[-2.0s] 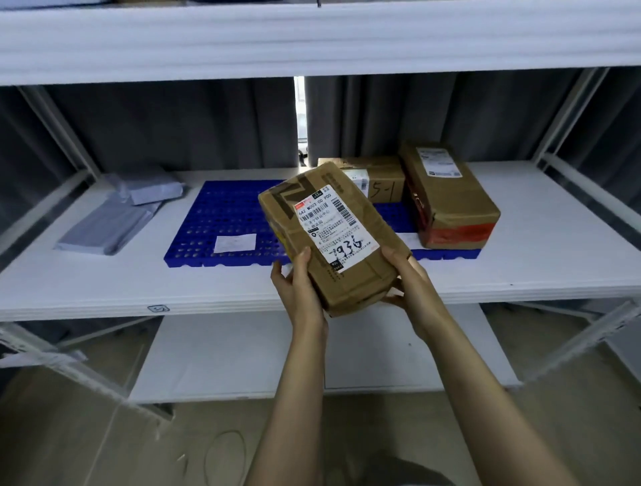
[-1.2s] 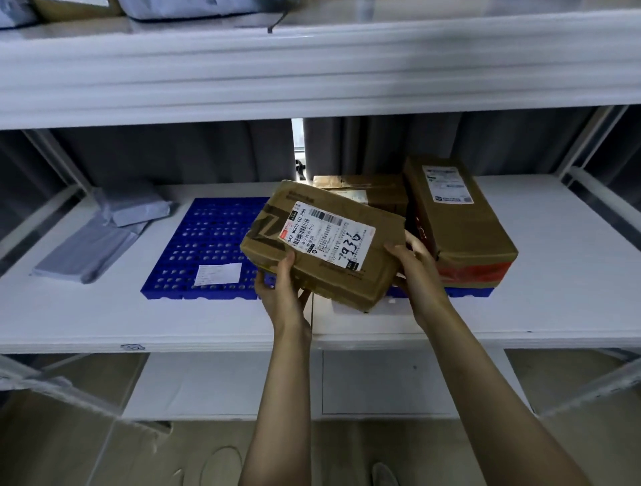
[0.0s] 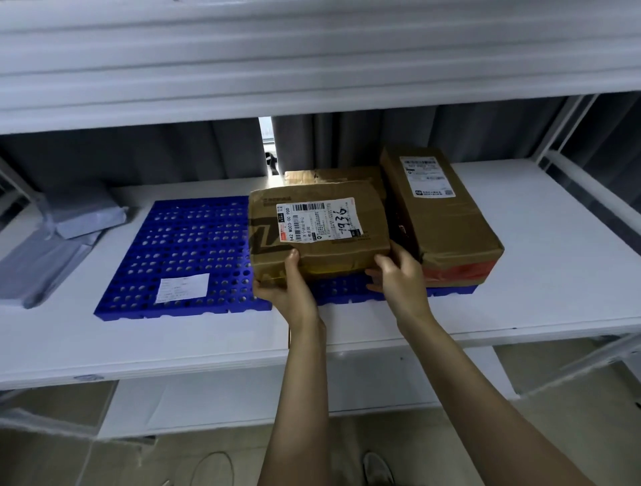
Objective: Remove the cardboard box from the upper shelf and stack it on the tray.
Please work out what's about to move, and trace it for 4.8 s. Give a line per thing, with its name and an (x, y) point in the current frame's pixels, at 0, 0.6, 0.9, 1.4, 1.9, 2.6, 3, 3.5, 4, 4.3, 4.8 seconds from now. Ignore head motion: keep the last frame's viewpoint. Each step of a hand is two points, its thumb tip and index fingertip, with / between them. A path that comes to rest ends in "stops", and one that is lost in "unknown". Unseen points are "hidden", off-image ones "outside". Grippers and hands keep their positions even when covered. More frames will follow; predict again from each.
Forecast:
brown box with yellow tape, marked 1936: (319, 231) (324, 228) (326, 221) (343, 223) (338, 224) (336, 225) (336, 224) (336, 216) (338, 221) stops
left hand: (297, 248)/(256, 266) (289, 243)/(268, 264) (292, 241)/(272, 261) (307, 235)/(286, 254) (304, 232)/(282, 255) (306, 228)/(279, 258) (300, 230)/(281, 250) (296, 226)/(281, 247) (300, 227)/(284, 251) (306, 226)/(283, 242) (314, 232)/(272, 229)
right hand: (378, 252)/(378, 235) (374, 252)/(387, 222) (383, 245)/(393, 217) (406, 234)/(409, 220) (395, 242)/(400, 227) (403, 247)/(456, 212) (413, 244)/(457, 216) (416, 244)/(455, 218) (413, 244)/(445, 221) (410, 246)/(435, 221) (400, 256)/(420, 227)

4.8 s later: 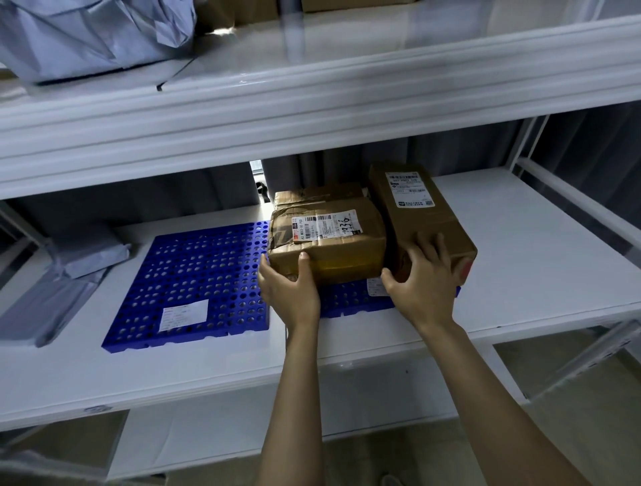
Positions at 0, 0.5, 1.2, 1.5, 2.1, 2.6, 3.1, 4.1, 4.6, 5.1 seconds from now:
RNW printed cardboard box, marked 3-1: (356, 4) (356, 4) (356, 4) (356, 4) (356, 4) outside outside (384, 1) outside outside
left hand: (300, 252)/(263, 253) (326, 265)/(293, 239) (385, 156)/(343, 43) outside outside outside outside outside outside unknown
right hand: (381, 267)/(396, 239) (373, 273)/(390, 238) (432, 104)/(462, 4) outside outside outside outside outside outside outside

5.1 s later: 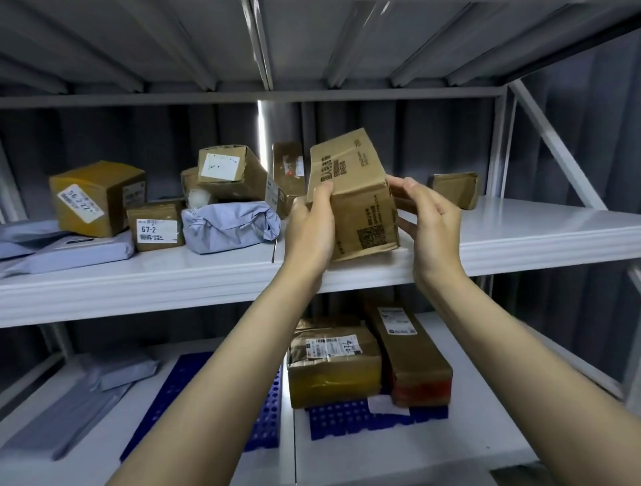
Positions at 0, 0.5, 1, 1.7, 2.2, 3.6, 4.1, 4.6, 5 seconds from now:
RNW printed cardboard box, marked 3-1: (352, 195) (373, 301) (337, 399) (331, 416) (296, 424) (313, 392) (285, 385) (326, 343) (360, 329)
left hand: (329, 176)/(330, 187) (285, 304)/(311, 296) (275, 405)/(291, 402) (287, 448)/(305, 443) (270, 438)/(303, 431) (280, 370)/(294, 375) (252, 367)/(268, 370) (298, 317)/(309, 331) (295, 293)/(290, 314)
right hand: (404, 183)/(384, 182) (416, 327)/(397, 348) (367, 409)/(363, 429) (341, 432)/(344, 411) (317, 451)/(334, 396) (345, 377)/(333, 376) (358, 344)/(346, 347) (359, 319)/(341, 330) (375, 319)/(370, 323)

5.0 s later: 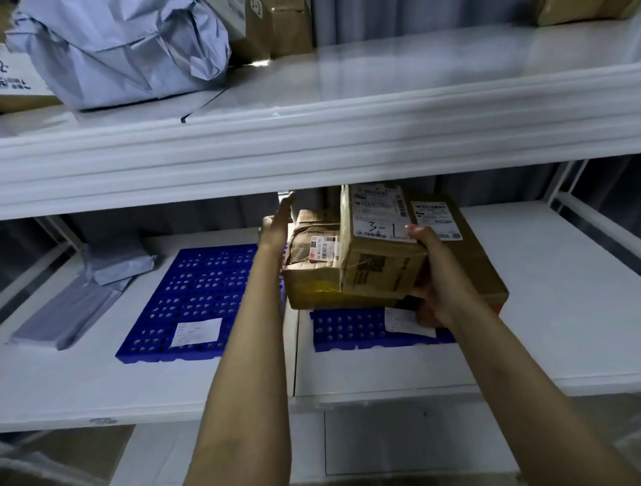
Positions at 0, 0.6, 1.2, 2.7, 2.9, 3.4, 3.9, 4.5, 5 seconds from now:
RNW printed cardboard box, marked 3-1: (381, 240) (371, 241) (368, 237) (347, 198) (347, 202) (346, 203) (318, 219) stops
left hand: (289, 185)/(291, 211) (314, 225)/(312, 229) (327, 176)/(335, 194) (305, 183)/(305, 198) (308, 186)/(309, 203) (311, 192)/(305, 216) (326, 233)/(302, 230) (269, 253)/(278, 237) outside
right hand: (407, 227)/(397, 232) (411, 228)/(399, 236) (397, 201)/(390, 214) (378, 180)/(376, 189) (387, 177)/(386, 191) (397, 185)/(395, 201) (359, 226)/(367, 209) (275, 266)/(265, 218) (79, 11)/outside

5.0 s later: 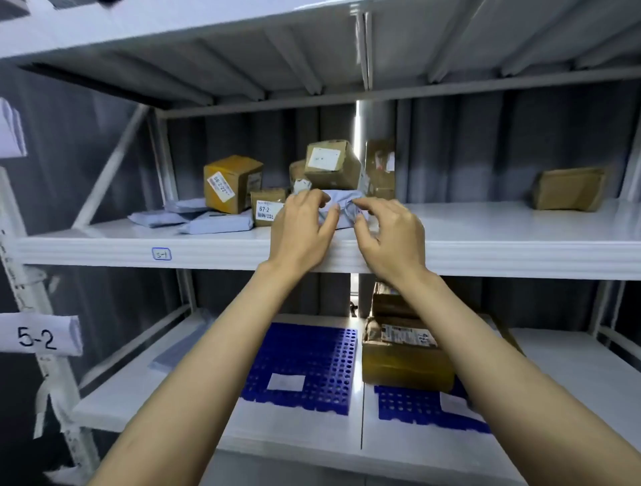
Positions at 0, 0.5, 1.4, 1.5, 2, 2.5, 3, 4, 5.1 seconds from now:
long cardboard box with white end label: (334, 165) (334, 165) (344, 162) (356, 162) (425, 175) (436, 204) (426, 212) (411, 218) (411, 218)
crumpled cardboard box, marked 1-3: (299, 176) (299, 176) (299, 176) (299, 176) (299, 176) (299, 176) (299, 176) (325, 174) (404, 140)
left hand: (334, 203)/(326, 203) (324, 207)/(298, 187) (341, 157)/(306, 150) (341, 149)/(310, 147) (407, 208)/(375, 147) (447, 214)/(408, 179) (446, 220)/(402, 184) (322, 172)/(282, 157) (362, 181)/(361, 130)
right hand: (360, 214)/(356, 202) (338, 196)/(347, 172) (348, 202)/(357, 196) (354, 197)/(365, 191) (438, 165)/(429, 178) (442, 185)/(444, 189) (438, 187)/(454, 182) (359, 152)/(361, 131) (444, 113)/(493, 131)

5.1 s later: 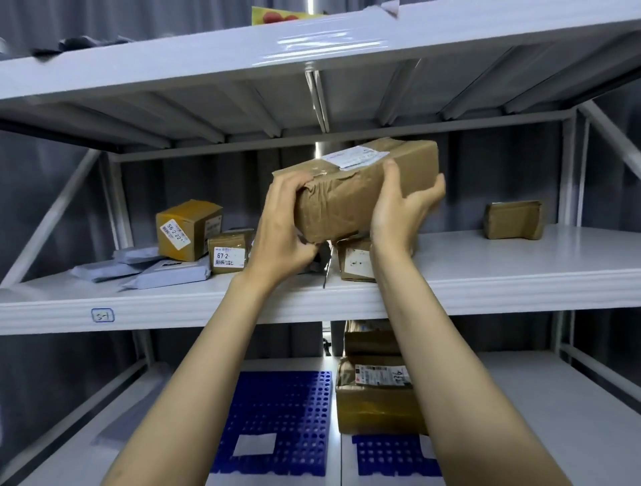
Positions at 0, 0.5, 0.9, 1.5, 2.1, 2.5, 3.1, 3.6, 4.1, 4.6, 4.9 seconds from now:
crumpled cardboard box, marked 1-3: (356, 189) (375, 288) (390, 363) (411, 471) (396, 403) (377, 390) (384, 368) (379, 353) (383, 354) stops

